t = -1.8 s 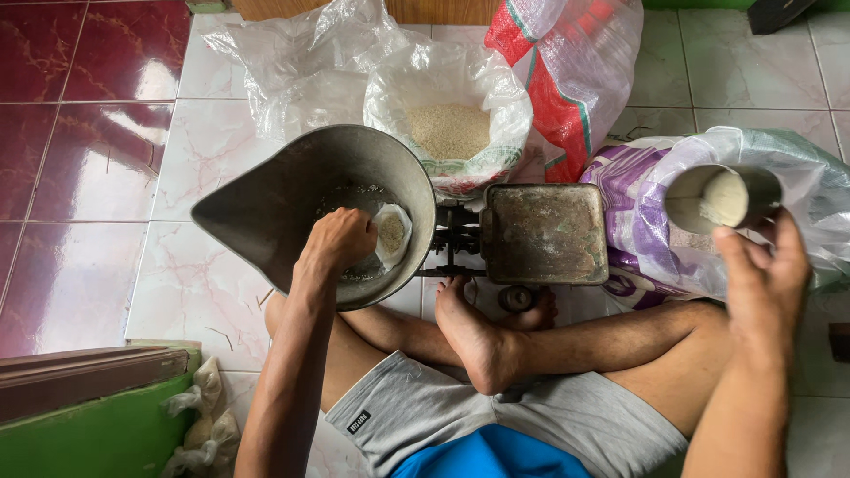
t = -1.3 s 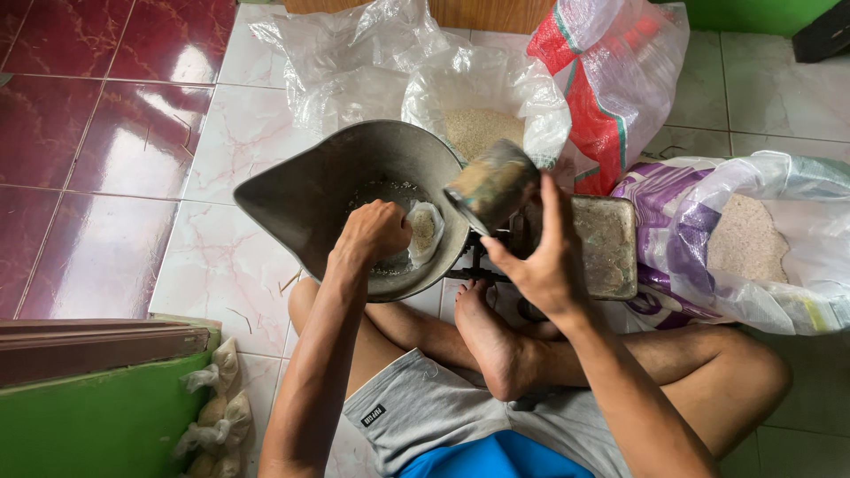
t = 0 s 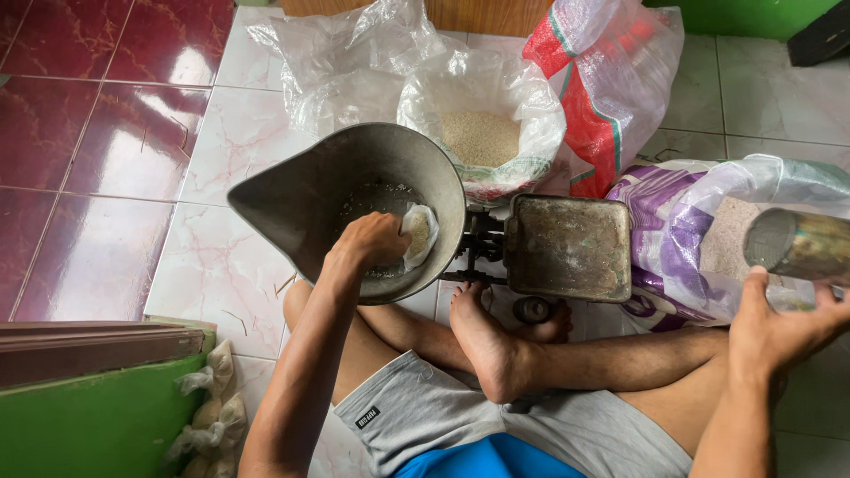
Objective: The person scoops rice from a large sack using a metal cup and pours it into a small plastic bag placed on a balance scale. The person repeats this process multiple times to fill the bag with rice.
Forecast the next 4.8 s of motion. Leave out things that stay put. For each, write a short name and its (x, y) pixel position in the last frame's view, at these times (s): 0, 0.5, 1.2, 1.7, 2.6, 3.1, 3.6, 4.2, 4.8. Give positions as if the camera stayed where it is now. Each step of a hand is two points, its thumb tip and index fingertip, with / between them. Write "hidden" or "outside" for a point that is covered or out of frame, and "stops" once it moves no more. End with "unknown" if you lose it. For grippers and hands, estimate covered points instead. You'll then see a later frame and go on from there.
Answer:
metal tin cup: (801, 244) (725, 237) (794, 250) (692, 194) (422, 195) (679, 194) (738, 238) (773, 241) (794, 231)
left hand: (408, 235)/(390, 241) (410, 216)/(397, 213) (405, 220)/(388, 228) (399, 223)/(387, 232) stops
right hand: (762, 274)/outside (695, 256)/(752, 239) (792, 271)/(817, 262) (699, 231)/(725, 198) (434, 238)/(445, 174) (634, 245)/(739, 218) (707, 254)/(734, 255) (739, 273)/(838, 245) (801, 261)/(831, 242)

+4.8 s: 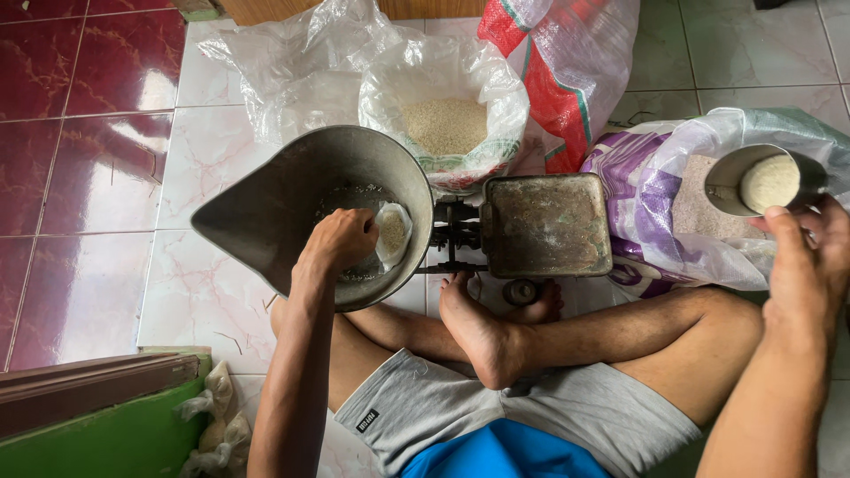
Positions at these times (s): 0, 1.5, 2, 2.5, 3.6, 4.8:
metal tin cup: (765, 181) (697, 171) (722, 187) (745, 189) (464, 165) (777, 199)
left hand: (372, 227)/(362, 237) (372, 239)/(363, 246) (364, 238)/(394, 230) (372, 222)/(367, 206) (374, 230)/(364, 239) (375, 246)/(393, 254)
right hand: (775, 211)/(804, 186) (656, 222)/(762, 198) (701, 217)/(767, 181) (727, 227)/(805, 174) (464, 223)/(517, 153) (753, 230)/(796, 249)

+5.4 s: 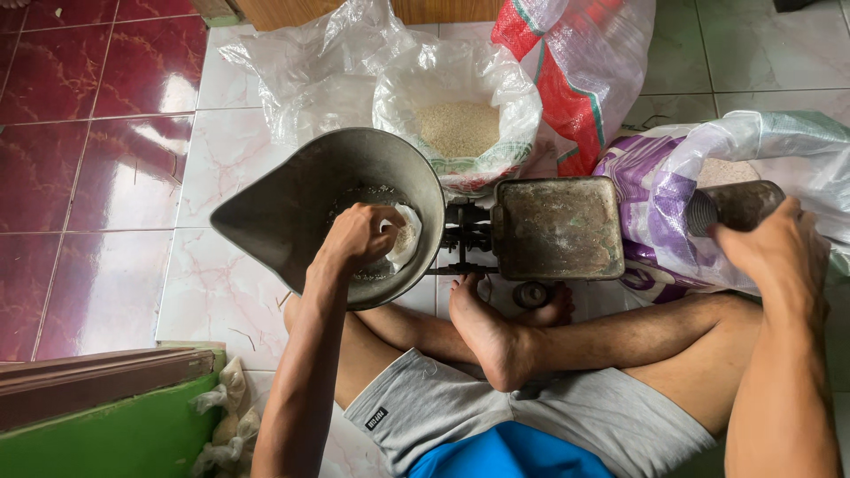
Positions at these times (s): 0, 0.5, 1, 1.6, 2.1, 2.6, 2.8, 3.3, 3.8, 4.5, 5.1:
metal tin cup: (736, 208) (744, 189) (784, 205) (527, 174) (403, 187) (462, 175) (611, 164) (734, 211) (721, 190) (756, 197) (765, 197)
left hand: (383, 233)/(404, 229) (385, 229)/(394, 224) (380, 207)/(377, 209) (373, 211)/(367, 216) (382, 233)/(379, 242) (392, 216)/(378, 233) (399, 230)/(376, 246) (385, 229)/(409, 228) (386, 232)/(406, 232) (375, 205)/(380, 210) (377, 206)/(367, 216)
right hand: (705, 222)/(792, 204) (716, 222)/(798, 186) (781, 232)/(811, 214) (531, 219)/(579, 155) (423, 229)/(426, 154) (467, 230)/(509, 160) (594, 226)/(677, 165) (717, 222)/(762, 203) (692, 214)/(749, 179) (740, 237)/(818, 181) (744, 239)/(833, 186)

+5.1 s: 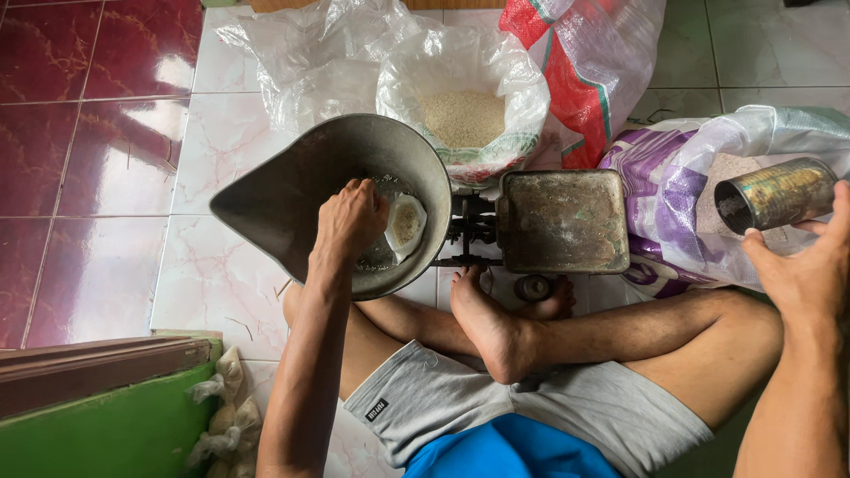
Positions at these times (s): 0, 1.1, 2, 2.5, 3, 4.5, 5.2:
metal tin cup: (776, 195) (769, 184) (409, 182) (528, 154) (777, 214) (776, 204) (692, 185)
left hand: (381, 196)/(371, 206) (385, 214)/(375, 224) (385, 218)/(379, 226) (390, 227)/(407, 235) (385, 226)/(412, 221) (389, 220)/(377, 229) (384, 224)/(378, 233)
right hand: (752, 237)/(845, 186) (769, 218)/(803, 190) (429, 223)/(430, 155) (518, 214)/(588, 149) (775, 230)/(778, 271) (749, 238)/(849, 196) (698, 215)/(735, 182)

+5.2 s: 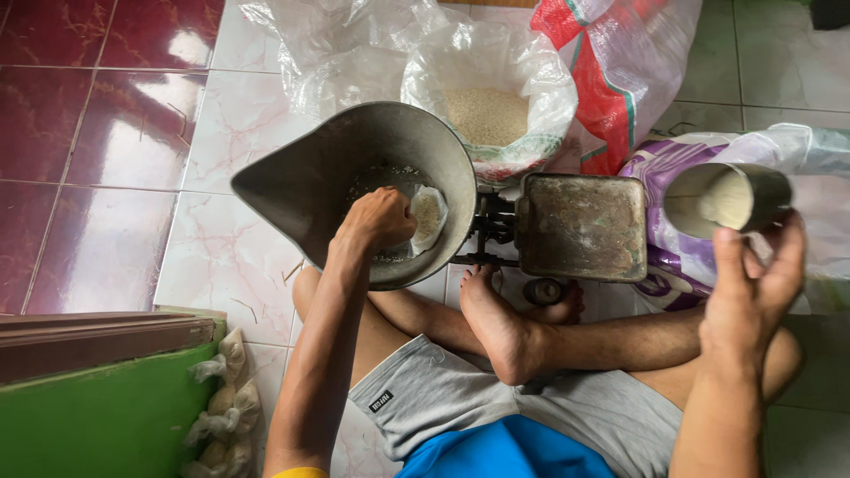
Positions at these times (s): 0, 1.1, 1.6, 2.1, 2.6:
metal tin cup: (728, 199) (439, 175) (647, 157) (810, 217) (759, 215)
left hand: (404, 217)/(396, 225) (415, 213)/(404, 217) (411, 222)/(427, 224) (405, 193)/(398, 196) (409, 209)/(395, 219)
right hand: (731, 230)/(772, 199) (445, 221)/(466, 149) (616, 211)/(717, 164) (777, 235)/(802, 241) (719, 237)/(789, 223)

